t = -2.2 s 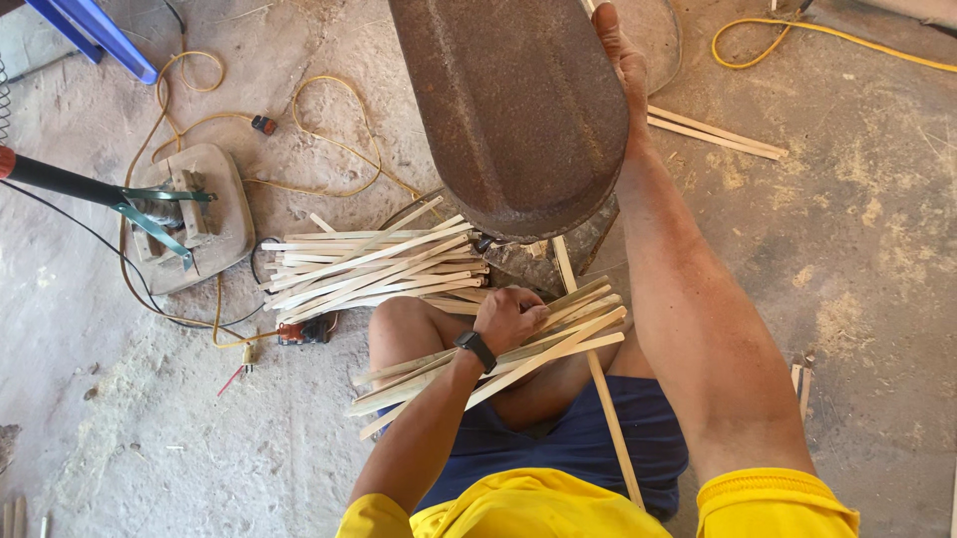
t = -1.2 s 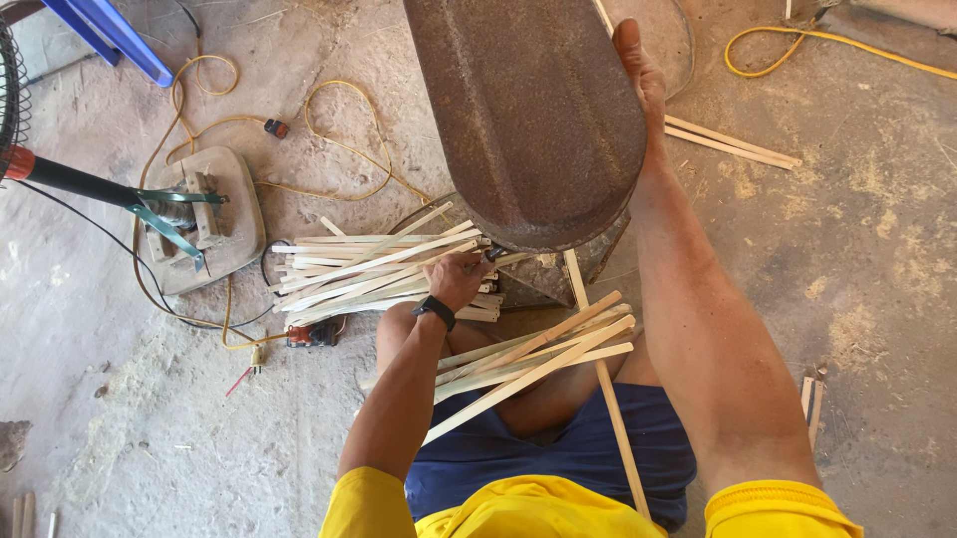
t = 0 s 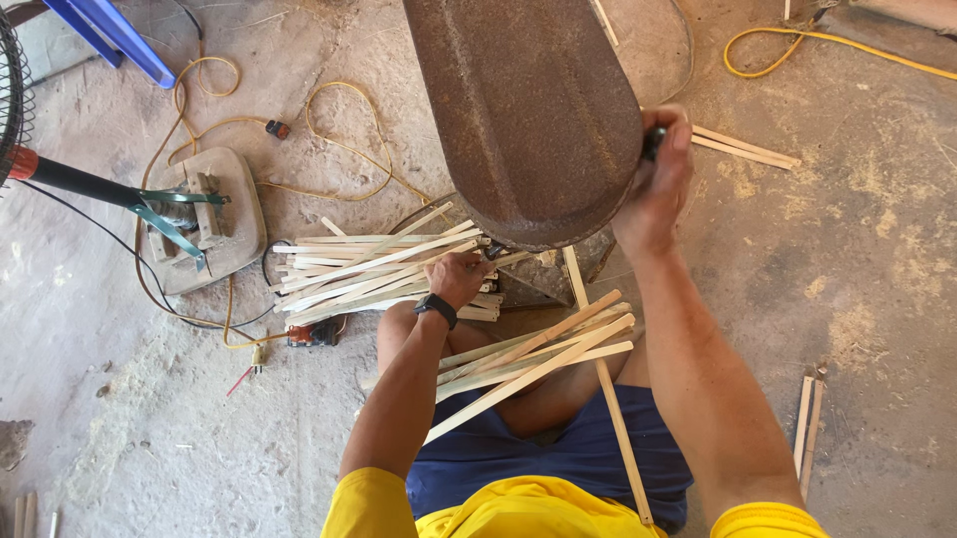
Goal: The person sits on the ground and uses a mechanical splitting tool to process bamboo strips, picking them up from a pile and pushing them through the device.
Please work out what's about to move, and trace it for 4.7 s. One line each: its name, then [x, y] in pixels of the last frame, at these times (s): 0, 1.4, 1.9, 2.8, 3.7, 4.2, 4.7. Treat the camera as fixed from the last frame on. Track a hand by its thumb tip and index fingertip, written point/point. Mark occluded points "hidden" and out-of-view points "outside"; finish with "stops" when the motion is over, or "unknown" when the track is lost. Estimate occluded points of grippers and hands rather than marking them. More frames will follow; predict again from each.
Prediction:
machine lever with black ball knob: [653, 142] hidden hidden [659, 111] [661, 161] [647, 96] hidden
flat bamboo strip: [505, 357] [472, 330] [409, 292] [415, 285] [415, 286] [412, 288] [385, 283]
left hand: [491, 263]/[481, 260] [524, 292]/[530, 288] [490, 264]/[483, 265] [493, 263]/[487, 258] [500, 260]/[484, 263] [498, 261]/[483, 259] [487, 260]/[479, 246]
right hand: [680, 131]/[640, 130] [623, 28]/[583, 46] [625, 34]/[589, 45] [686, 115]/[633, 105] [693, 162]/[647, 154] [673, 97]/[619, 109] [627, 40]/[587, 53]

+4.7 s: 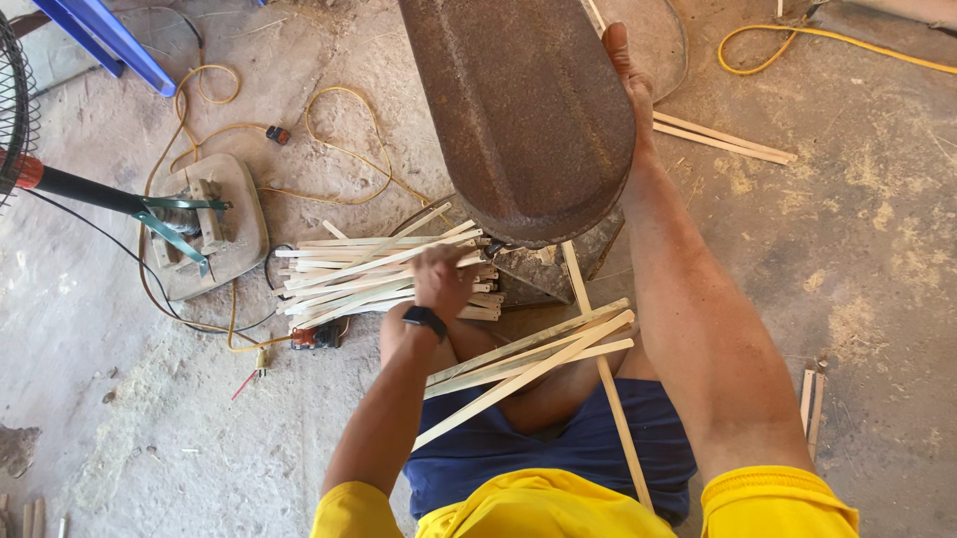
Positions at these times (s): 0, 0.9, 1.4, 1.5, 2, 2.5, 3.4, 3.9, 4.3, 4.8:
machine lever with black ball knob: hidden hidden hidden hidden [654, 118] [649, 146] hidden hidden hidden [609, 53]
flat bamboo strip: [505, 351] [419, 301] [402, 293] [404, 293] [411, 288] [409, 290] [378, 280] hidden hidden hidden
greenish flat bamboo strip: hidden [487, 339] [487, 339] [487, 339] [487, 339] [487, 339] [487, 339] [482, 335] [412, 292] [408, 291]
left hand: [482, 260]/[474, 247] [491, 277]/[488, 275] [484, 267]/[477, 262] [484, 267]/[477, 262] [488, 264]/[479, 262] [497, 262]/[476, 260] [473, 256]/[466, 252] [537, 313]/[534, 308] [480, 272]/[477, 269] [482, 267]/[477, 266]
right hand: [616, 41]/[577, 55] [620, 44]/[580, 59] [623, 46]/[582, 65] [626, 51]/[580, 68] [681, 119]/[625, 114] [676, 142]/[627, 130] [613, 38]/[579, 58] [619, 37]/[580, 61] [616, 43]/[577, 70] [625, 56]/[574, 67]

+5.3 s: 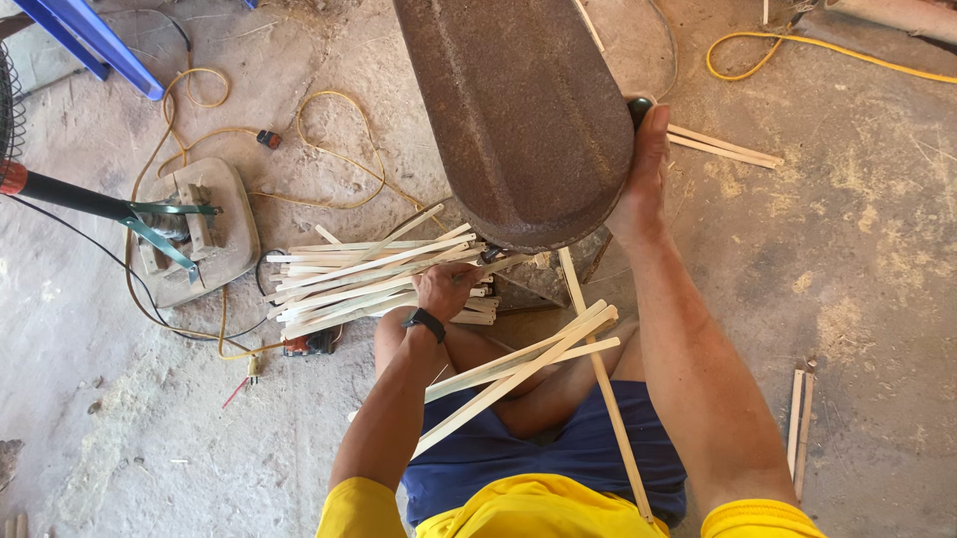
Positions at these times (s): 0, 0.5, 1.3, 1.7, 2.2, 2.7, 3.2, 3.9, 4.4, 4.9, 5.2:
machine lever with black ball knob: [639, 111] [641, 146] [648, 173] hidden hidden hidden [596, 58] [600, 58] [615, 74] [638, 120] [639, 130]
flat bamboo strip: [484, 374] [484, 374] [484, 374] [484, 374] [482, 370] [465, 342] [415, 317] [402, 299] stops
left hand: [481, 272]/[476, 271] [488, 268]/[476, 268] [493, 269]/[477, 274] [478, 271]/[471, 272] [547, 338]/[539, 333] [529, 313]/[527, 307] [489, 283]/[487, 276] [480, 272]/[476, 270] stops
right hand: [663, 121]/[601, 123] [668, 149]/[616, 132] [670, 175]/[624, 170] [624, 56]/[583, 53] [615, 54]/[568, 69] [613, 62]/[573, 65] [608, 58]/[565, 91] [616, 63]/[567, 83] [634, 81]/[574, 94] [662, 126]/[596, 118] [667, 133]/[606, 120]

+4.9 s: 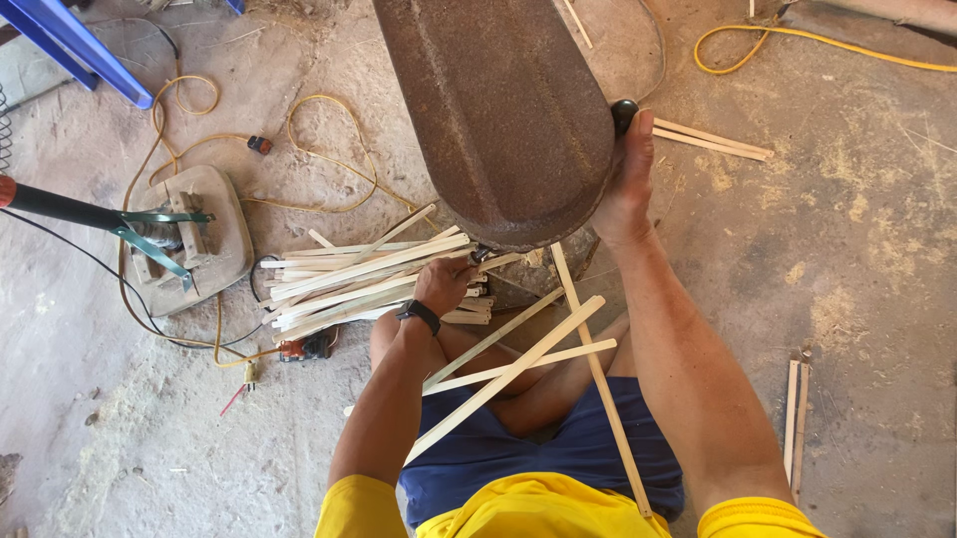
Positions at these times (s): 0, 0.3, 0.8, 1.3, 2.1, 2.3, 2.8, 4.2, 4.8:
machine lever with black ball knob: [624, 115] [625, 125] [622, 132] [608, 142] [611, 149] [611, 156] [631, 167] hidden hidden
greenish flat bamboo strip: [464, 359] [464, 359] [464, 359] [464, 359] [464, 359] [464, 359] [464, 359] [452, 361] [389, 308]
left hand: [474, 269]/[472, 264] [473, 268]/[471, 263] [483, 264]/[467, 266] [481, 266]/[467, 262] [480, 264]/[468, 265] [480, 265]/[468, 266] [486, 265]/[470, 261] [527, 315]/[516, 301] [479, 273]/[476, 278]
right hand: [647, 121]/[582, 114] [652, 128]/[592, 116] [650, 137]/[593, 121] [636, 148]/[578, 138] [634, 158]/[576, 148] [634, 162]/[575, 154] [652, 178]/[605, 154] [585, 56]/[548, 61] [592, 54]/[553, 61]

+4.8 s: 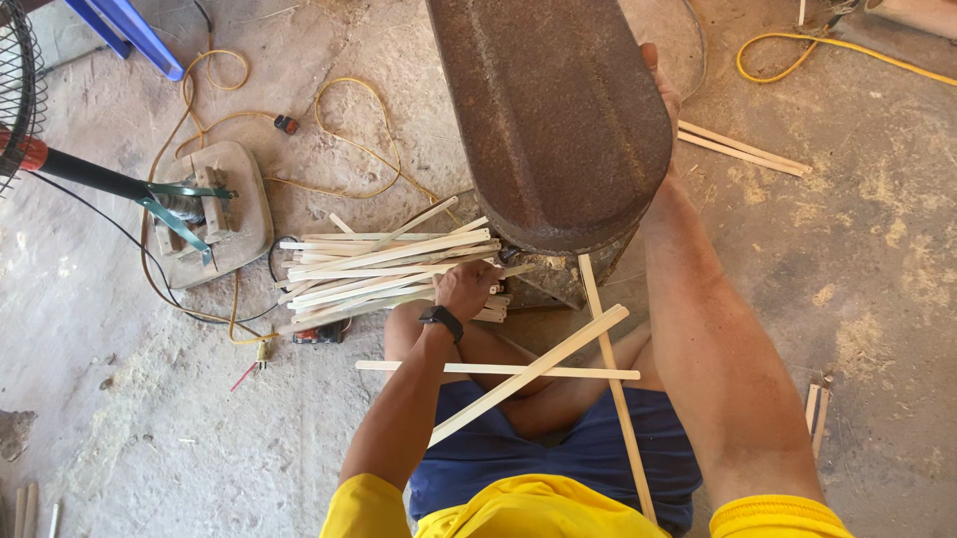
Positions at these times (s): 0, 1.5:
left hand: [498, 270]/[494, 274] [514, 255]/[491, 260]
right hand: [649, 54]/[606, 58] [700, 138]/[648, 134]

